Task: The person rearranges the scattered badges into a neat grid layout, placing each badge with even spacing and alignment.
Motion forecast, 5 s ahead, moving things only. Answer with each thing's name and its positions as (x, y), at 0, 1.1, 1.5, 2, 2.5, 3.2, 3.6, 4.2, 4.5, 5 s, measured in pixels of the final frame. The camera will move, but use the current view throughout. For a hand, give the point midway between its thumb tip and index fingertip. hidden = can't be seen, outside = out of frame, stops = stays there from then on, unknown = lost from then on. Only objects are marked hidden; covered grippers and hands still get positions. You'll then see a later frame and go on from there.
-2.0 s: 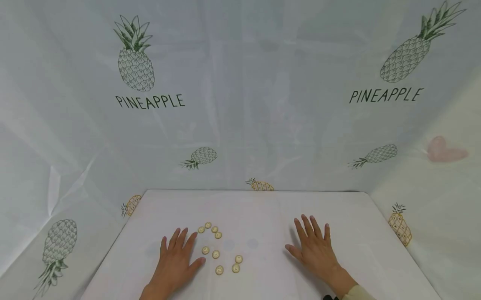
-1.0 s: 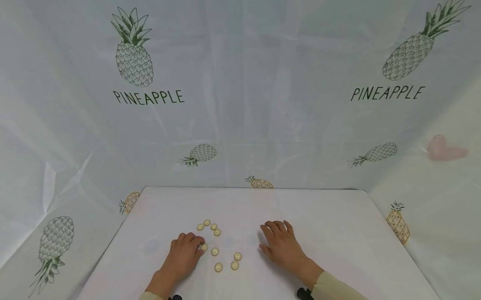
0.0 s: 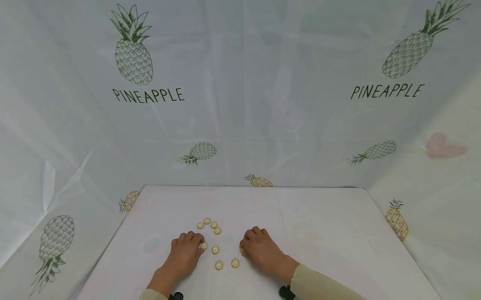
round cream badge: (242, 250) (258, 244) (258, 244) (258, 244) (276, 222) (276, 208) stops
right hand: (243, 255) (261, 249) (260, 249) (262, 249) (280, 227) (281, 211) stops

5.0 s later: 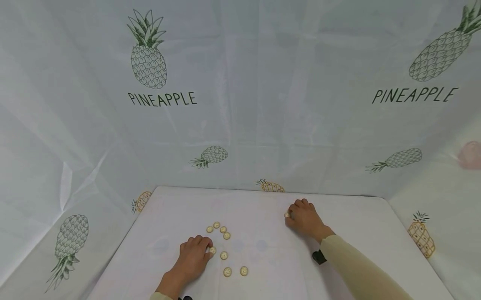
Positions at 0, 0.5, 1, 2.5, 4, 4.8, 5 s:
round cream badge: (244, 271) (244, 271) (244, 271) (247, 268) (247, 269) (257, 252) (264, 243)
right hand: (292, 219) (276, 229) (248, 257) (250, 273) (247, 275) (258, 258) (267, 247)

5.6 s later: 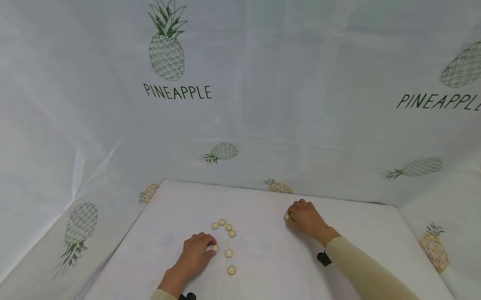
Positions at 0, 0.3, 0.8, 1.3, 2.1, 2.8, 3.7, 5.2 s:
round cream badge: (287, 217) (281, 214) stops
round cream badge: (232, 270) (232, 270) (232, 270) (232, 270) (232, 270) (232, 270) (232, 270) (258, 256)
right hand: (291, 220) (285, 219) (281, 219) (281, 218) (279, 218) (255, 243) (231, 278) (260, 262)

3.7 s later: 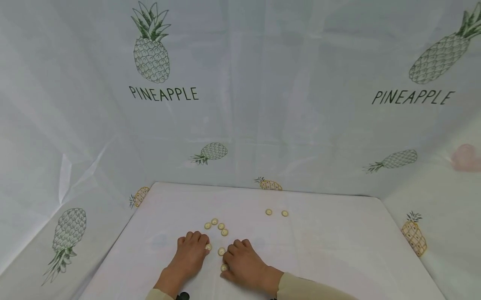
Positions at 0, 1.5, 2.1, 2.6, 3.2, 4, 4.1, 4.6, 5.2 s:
round cream badge: (225, 268) (249, 252) (248, 252) (249, 248) (253, 241) (254, 231) (254, 229) (257, 216) (255, 210)
right hand: (224, 274) (251, 258) (250, 257) (253, 250) (256, 243) (258, 233) (258, 232) (260, 220) (258, 215)

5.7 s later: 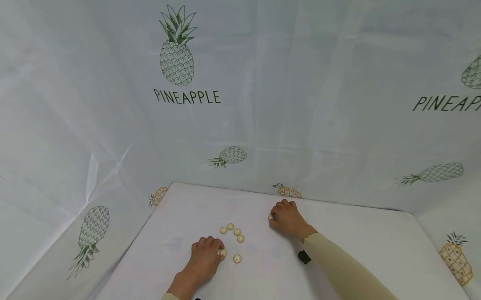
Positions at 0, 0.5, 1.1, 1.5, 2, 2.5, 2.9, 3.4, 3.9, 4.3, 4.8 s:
right hand: (274, 222) (274, 222) (275, 223) (271, 228) (246, 250) (236, 264) (237, 265) (238, 264) stops

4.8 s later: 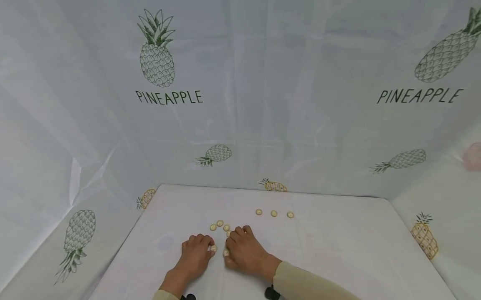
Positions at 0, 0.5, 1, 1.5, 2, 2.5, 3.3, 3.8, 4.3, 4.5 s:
round cream badge: (226, 253) (235, 245) (262, 233) (288, 224) (294, 226) stops
right hand: (229, 255) (237, 249) (266, 237) (293, 230) (299, 229) (301, 230) (298, 233) stops

